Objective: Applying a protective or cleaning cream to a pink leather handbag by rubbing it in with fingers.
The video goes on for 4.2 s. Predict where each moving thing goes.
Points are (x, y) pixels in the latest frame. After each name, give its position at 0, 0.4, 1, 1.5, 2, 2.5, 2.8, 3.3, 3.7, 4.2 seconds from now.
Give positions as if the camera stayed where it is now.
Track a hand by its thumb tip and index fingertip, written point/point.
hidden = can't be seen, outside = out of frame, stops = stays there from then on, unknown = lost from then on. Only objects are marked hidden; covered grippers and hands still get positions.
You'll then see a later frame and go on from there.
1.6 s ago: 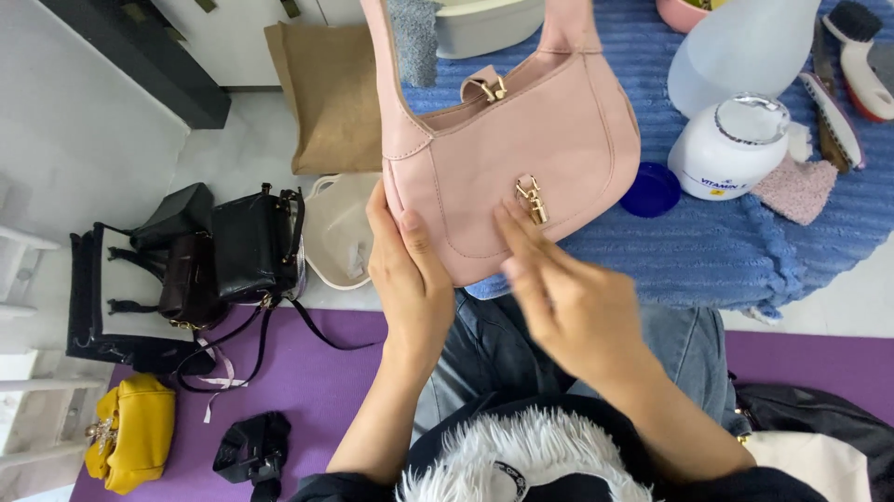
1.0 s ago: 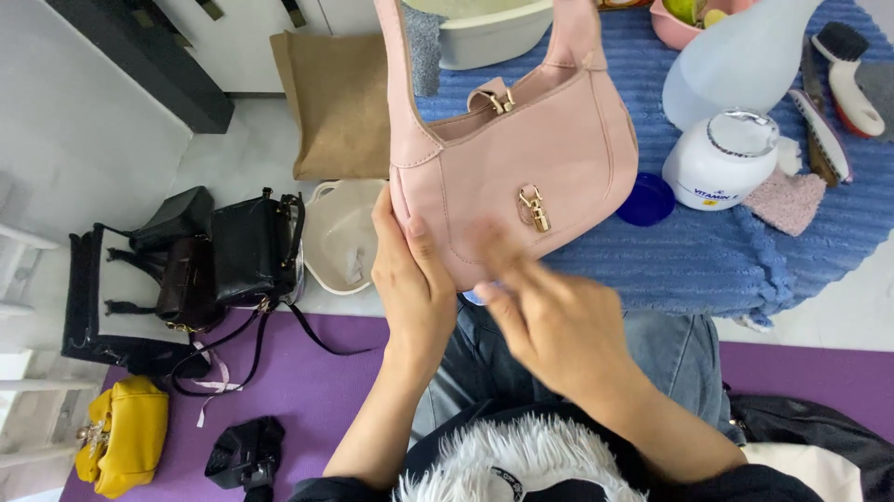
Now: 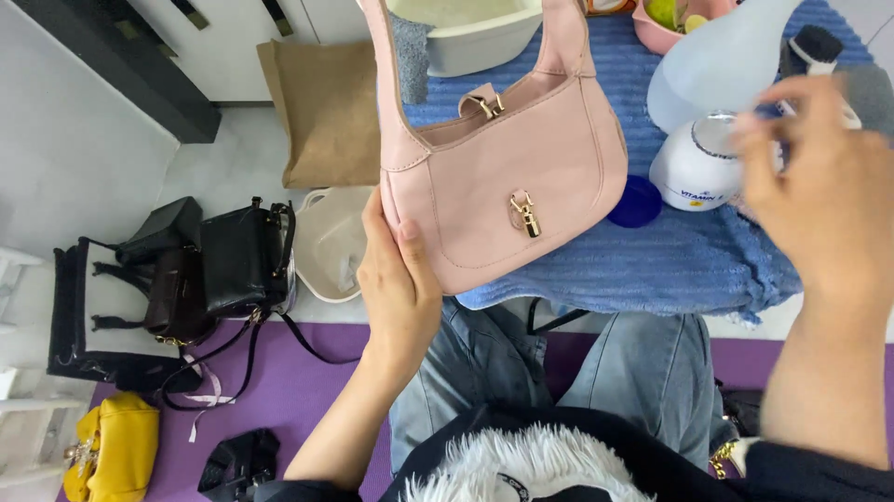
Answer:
pink leather handbag: (504, 179) (499, 176) (493, 179) (495, 178) (496, 179) (502, 176) (489, 186) (449, 225) (457, 211) (457, 218)
left hand: (407, 226)/(386, 183) (406, 225)/(383, 187) (400, 227)/(380, 190) (400, 228)/(380, 190) (401, 228)/(383, 188) (407, 226)/(386, 188) (378, 175)/(383, 149) (405, 126)/(411, 124) (411, 93)/(409, 108) (438, 277)/(399, 230)
right hand: (754, 124)/(773, 101) (754, 115)/(744, 87) (462, 300)/(466, 237) (436, 312)/(447, 220) (434, 291)/(453, 191) (640, 261)/(625, 259) (734, 165)/(735, 128) (733, 135)/(739, 104) (535, 286)/(531, 259) (510, 340)/(498, 254)

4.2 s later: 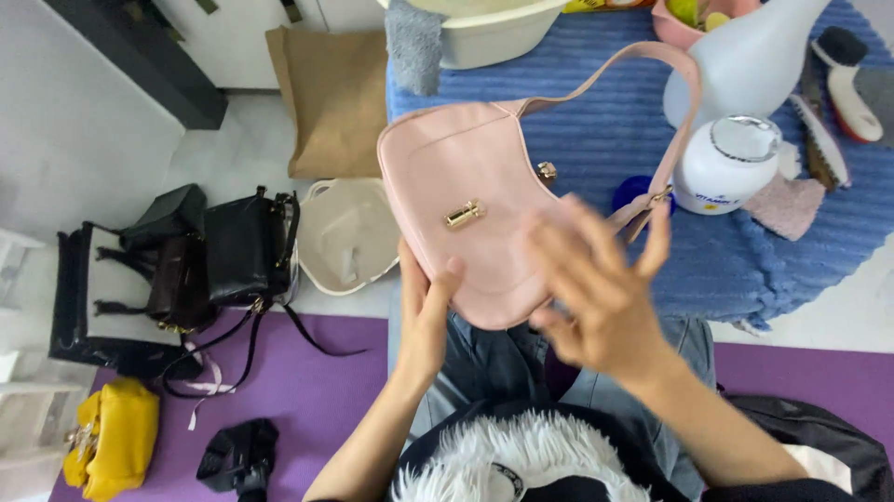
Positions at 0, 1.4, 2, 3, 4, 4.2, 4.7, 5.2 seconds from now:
pink leather handbag: (475, 205) (478, 189) (479, 181) (466, 183) (381, 119) (366, 127) (461, 173) (465, 180)
left hand: (455, 264)/(415, 216) (466, 293)/(400, 216) (454, 273)/(399, 205) (449, 275)/(386, 207) (334, 216)/(280, 106) (288, 234)/(247, 92) (372, 218)/(389, 120) (383, 225)/(399, 130)
right hand: (528, 329)/(518, 242) (538, 305)/(527, 215) (523, 363)/(491, 281) (531, 302)/(515, 214) (514, 300)/(453, 201) (501, 291)/(437, 175) (508, 296)/(480, 173) (511, 352)/(462, 254)

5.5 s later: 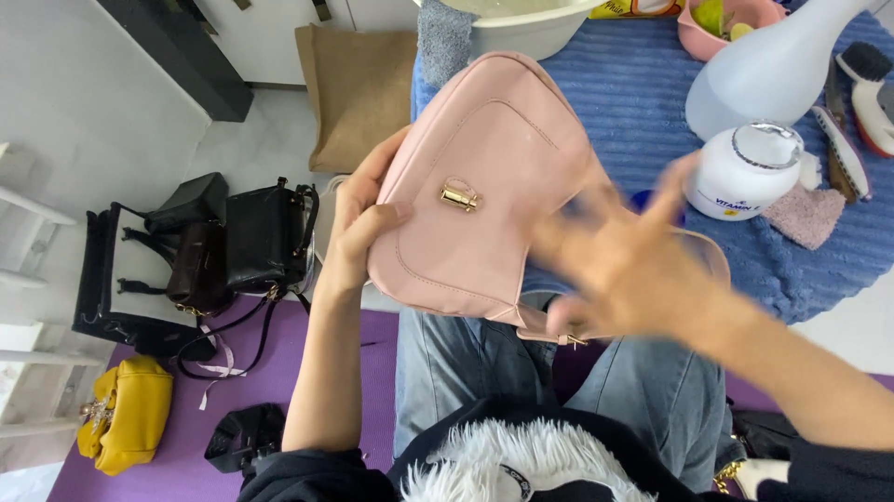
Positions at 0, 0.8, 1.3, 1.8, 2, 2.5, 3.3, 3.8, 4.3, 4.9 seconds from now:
pink leather handbag: (479, 185) (482, 188) (483, 189) (484, 178) (490, 181) (487, 188) (498, 135) (537, 132) (524, 136) (530, 138)
left hand: (399, 220)/(417, 134) (404, 221)/(422, 137) (408, 224)/(423, 138) (410, 218)/(420, 138) (414, 219)/(423, 140) (408, 220)/(422, 149) (498, 249)/(470, 182) (519, 254)/(473, 167) stops
right hand: (548, 327)/(505, 220) (543, 328)/(523, 225) (548, 278)/(545, 177) (545, 269)/(536, 177) (523, 274)/(568, 166) (546, 304)/(534, 214) (573, 279)/(574, 179) (538, 326)/(548, 208) (584, 283)/(594, 174) (562, 341)/(552, 240)

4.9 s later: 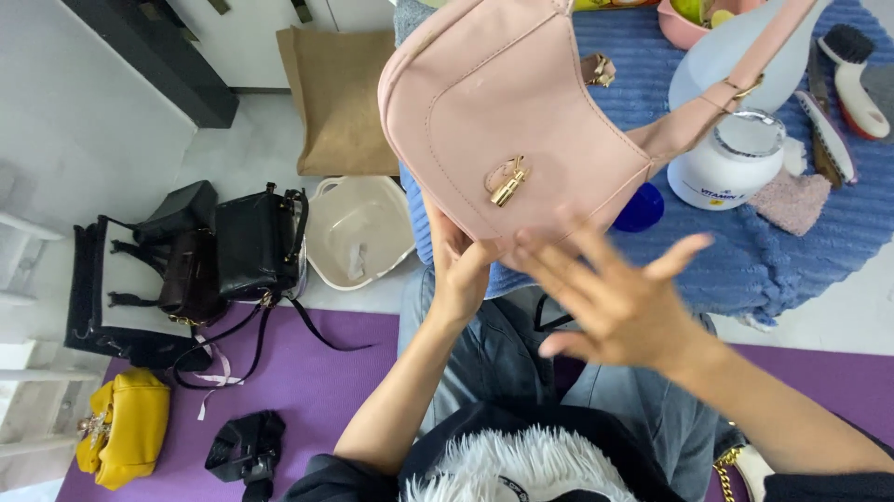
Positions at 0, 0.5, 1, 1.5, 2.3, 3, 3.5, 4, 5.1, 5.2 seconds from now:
right hand: (548, 336)/(534, 233) (571, 277)/(571, 160) (519, 258)/(552, 138) (565, 279)/(572, 171) (528, 307)/(534, 189) (541, 317)/(530, 209) (576, 277)/(567, 192) (543, 291)/(535, 186) (540, 300)/(527, 190) (529, 321)/(512, 212)

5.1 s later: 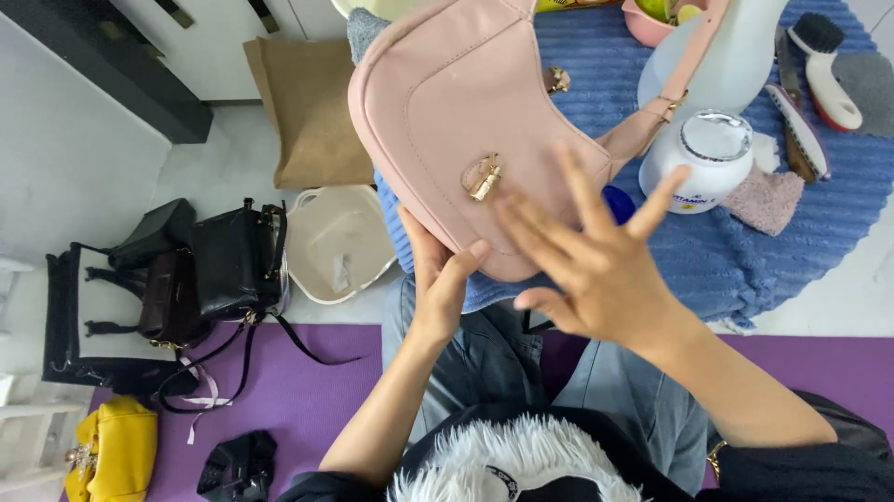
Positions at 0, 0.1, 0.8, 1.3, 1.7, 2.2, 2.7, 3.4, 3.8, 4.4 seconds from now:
right hand: (515, 308)/(497, 201) (503, 331)/(483, 223) (559, 306)/(540, 199) (567, 285)/(563, 184) (545, 311)/(524, 223) (508, 305)/(490, 207) (525, 244)/(530, 192) (567, 274)/(558, 180) (555, 270)/(553, 168) (549, 309)/(520, 223)

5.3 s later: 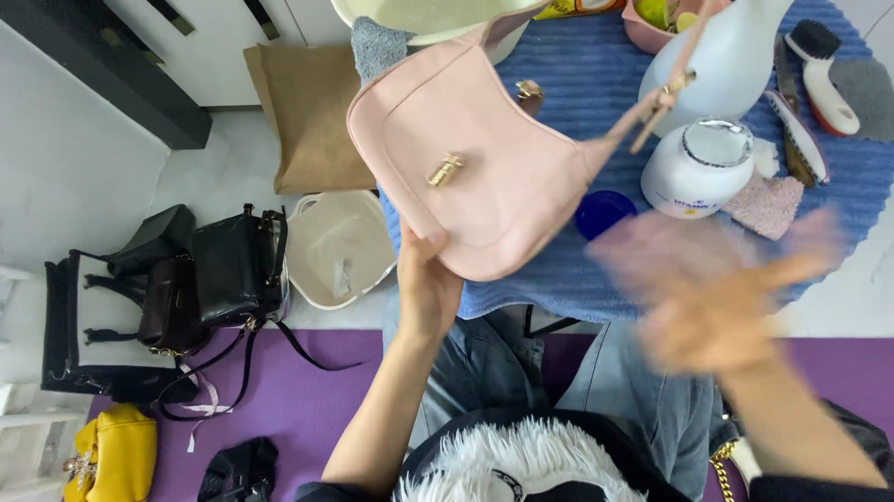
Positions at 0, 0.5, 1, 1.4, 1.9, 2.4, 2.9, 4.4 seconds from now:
left hand: (438, 243)/(433, 189) (439, 242)/(437, 193) (433, 235)/(429, 186) (437, 239)/(430, 189) (451, 241)/(432, 184) stops
right hand: (643, 304)/(639, 237) (681, 156)/(696, 113) (562, 289)/(545, 205) (557, 293)/(538, 202) (550, 322)/(513, 237) (574, 243)/(561, 176) (560, 270)/(537, 202) (573, 316)/(533, 243)

